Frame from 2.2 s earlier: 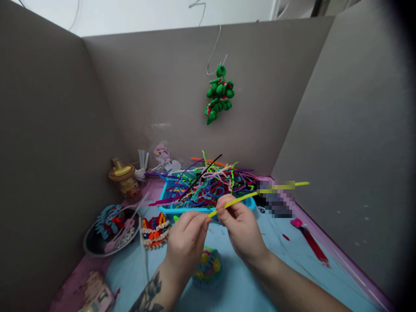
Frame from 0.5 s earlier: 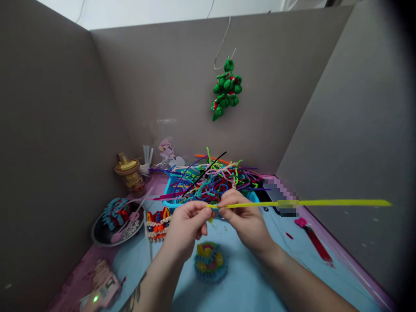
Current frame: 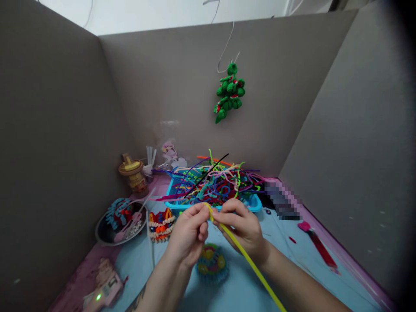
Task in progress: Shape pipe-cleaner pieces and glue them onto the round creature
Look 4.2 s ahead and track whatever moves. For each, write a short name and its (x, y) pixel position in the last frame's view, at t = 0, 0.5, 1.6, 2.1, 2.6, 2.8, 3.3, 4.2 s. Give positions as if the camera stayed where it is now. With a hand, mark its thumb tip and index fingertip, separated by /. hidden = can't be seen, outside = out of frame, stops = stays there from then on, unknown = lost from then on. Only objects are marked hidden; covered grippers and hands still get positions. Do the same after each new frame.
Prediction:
yellow pipe cleaner: (246, 256) (244, 256) (238, 212) (241, 198) (250, 202) (249, 200) (256, 225) (261, 204)
left hand: (213, 206)/(210, 210) (213, 208)/(209, 210) (204, 223)/(203, 232) (211, 219)/(204, 230) (212, 221)/(210, 229) (206, 215)/(206, 222) (205, 209)/(203, 213) (217, 219)/(214, 215)
right hand: (218, 222)/(210, 215) (221, 222)/(214, 215) (206, 224)/(209, 223) (210, 218)/(210, 218) (210, 217)/(212, 220) (213, 213)/(214, 216) (213, 216)/(212, 215) (215, 207)/(214, 209)

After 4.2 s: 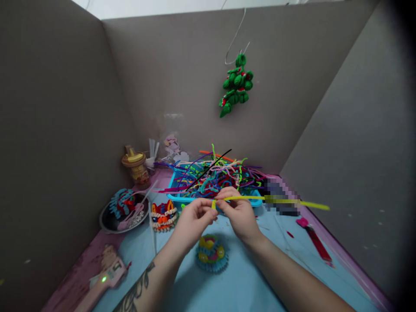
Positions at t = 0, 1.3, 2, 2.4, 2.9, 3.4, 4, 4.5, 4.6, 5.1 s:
yellow pipe cleaner: (263, 198) (252, 184) (270, 201) (274, 203) (269, 195) (262, 190) (251, 174) (293, 230) (281, 250) (268, 246)
left hand: (219, 211)/(215, 208) (220, 213)/(214, 222) (210, 203)/(209, 212) (215, 206)/(216, 211) (213, 214)/(215, 211) (213, 211)/(217, 216) (219, 214)/(217, 221) (215, 203)/(209, 214) (214, 203)/(209, 213) (212, 203)/(209, 207)
right hand: (217, 200)/(217, 202) (217, 200)/(217, 205) (219, 202)/(217, 205) (217, 202)/(217, 205) (220, 201)/(220, 207) (218, 201)/(218, 204) (220, 201)/(223, 207) (219, 213)/(216, 214) (217, 217)/(213, 218) (219, 210)/(215, 209)

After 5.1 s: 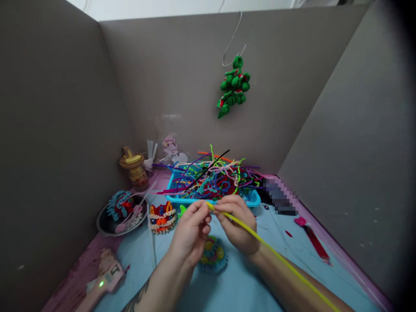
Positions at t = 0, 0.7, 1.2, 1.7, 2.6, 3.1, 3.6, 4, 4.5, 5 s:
yellow pipe cleaner: (266, 245) (245, 176) (180, 188) (176, 193) (171, 192) (171, 201) (165, 202) (180, 191) (188, 186) (179, 194)
left hand: (211, 203)/(207, 207) (214, 209)/(212, 209) (211, 204)/(209, 202) (203, 199)/(200, 198) (202, 199)/(200, 198) (208, 204)/(206, 203) (207, 206)/(206, 205) (208, 211)/(209, 209) (203, 206)/(203, 202) (201, 199)/(196, 198)
right hand: (217, 210)/(213, 209) (216, 202)/(216, 203) (210, 209)/(214, 215) (210, 204)/(217, 209) (209, 203)/(214, 210) (215, 201)/(221, 203) (213, 204)/(216, 211) (214, 218)/(213, 219) (211, 214)/(206, 212) (209, 211)/(207, 204)

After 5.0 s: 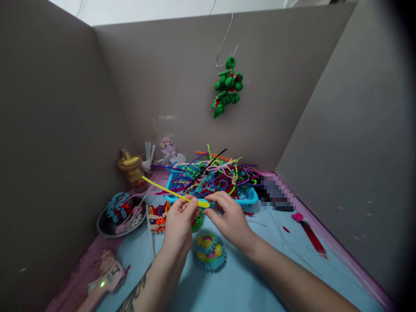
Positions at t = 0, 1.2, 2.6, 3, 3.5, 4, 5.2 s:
yellow pipe cleaner: (177, 195) (183, 193) (180, 193) (181, 192) (209, 192) (181, 189) (183, 192)
left hand: (198, 198)/(193, 198) (203, 205)/(200, 201) (201, 205)/(197, 202) (202, 207)/(198, 204) (202, 215)/(203, 214) (200, 201)/(194, 201) (201, 204)/(202, 205)
right hand: (206, 210)/(205, 203) (209, 207)/(208, 214) (206, 201)/(208, 208) (206, 209)/(207, 216) (203, 218)/(203, 224) (204, 207)/(209, 211) (208, 211)/(215, 217)

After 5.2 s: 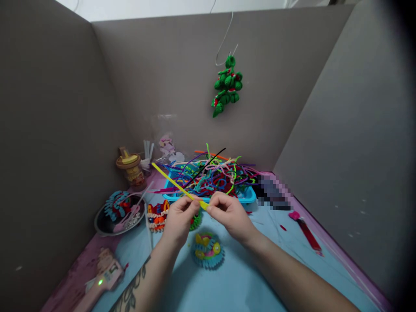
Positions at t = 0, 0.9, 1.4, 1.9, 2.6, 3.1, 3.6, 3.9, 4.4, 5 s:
yellow pipe cleaner: (182, 190) (182, 205) (183, 201) (194, 198) (184, 195) (188, 198) (195, 205) (190, 197) (194, 201) (199, 206)
left hand: (199, 202)/(200, 203) (205, 203)/(205, 204) (202, 203)/(203, 206) (203, 209)/(202, 216) (197, 200)/(194, 206) (198, 204)/(196, 211) (199, 209)/(194, 220) (198, 200)/(199, 206) (201, 203)/(202, 207) (199, 209)/(197, 219)
right hand: (207, 208)/(214, 215) (207, 201)/(212, 207) (208, 199)/(211, 206) (208, 211)/(208, 214) (201, 208)/(203, 210) (206, 205)/(211, 212) (209, 211)/(214, 215) (203, 204)/(205, 203) (207, 201)/(213, 209) (204, 215)/(207, 222)

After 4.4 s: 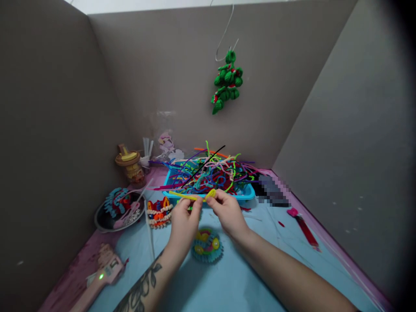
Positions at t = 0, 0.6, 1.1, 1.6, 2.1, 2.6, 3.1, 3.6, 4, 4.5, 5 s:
yellow pipe cleaner: (194, 198) (198, 203) (195, 198) (194, 198) (195, 199) (196, 198) (195, 196) (194, 200) (191, 202) (196, 210) (201, 209)
left hand: (200, 200)/(202, 204) (199, 206)/(196, 215) (197, 197)/(192, 208) (196, 201)/(200, 204) (196, 200)/(200, 204) (200, 203)/(204, 209) (198, 201)/(199, 202) (195, 200)/(192, 209) (191, 198)/(185, 208) (195, 208)/(192, 219) (204, 218)/(201, 227)
right hand: (206, 198)/(212, 206) (203, 212)/(206, 219) (199, 206)/(206, 214) (199, 210)/(206, 220) (199, 211)/(207, 222) (200, 210)/(206, 221) (202, 206)/(207, 217) (198, 209)/(206, 219) (196, 209)/(198, 211) (201, 214)/(206, 221) (204, 208)/(205, 212)

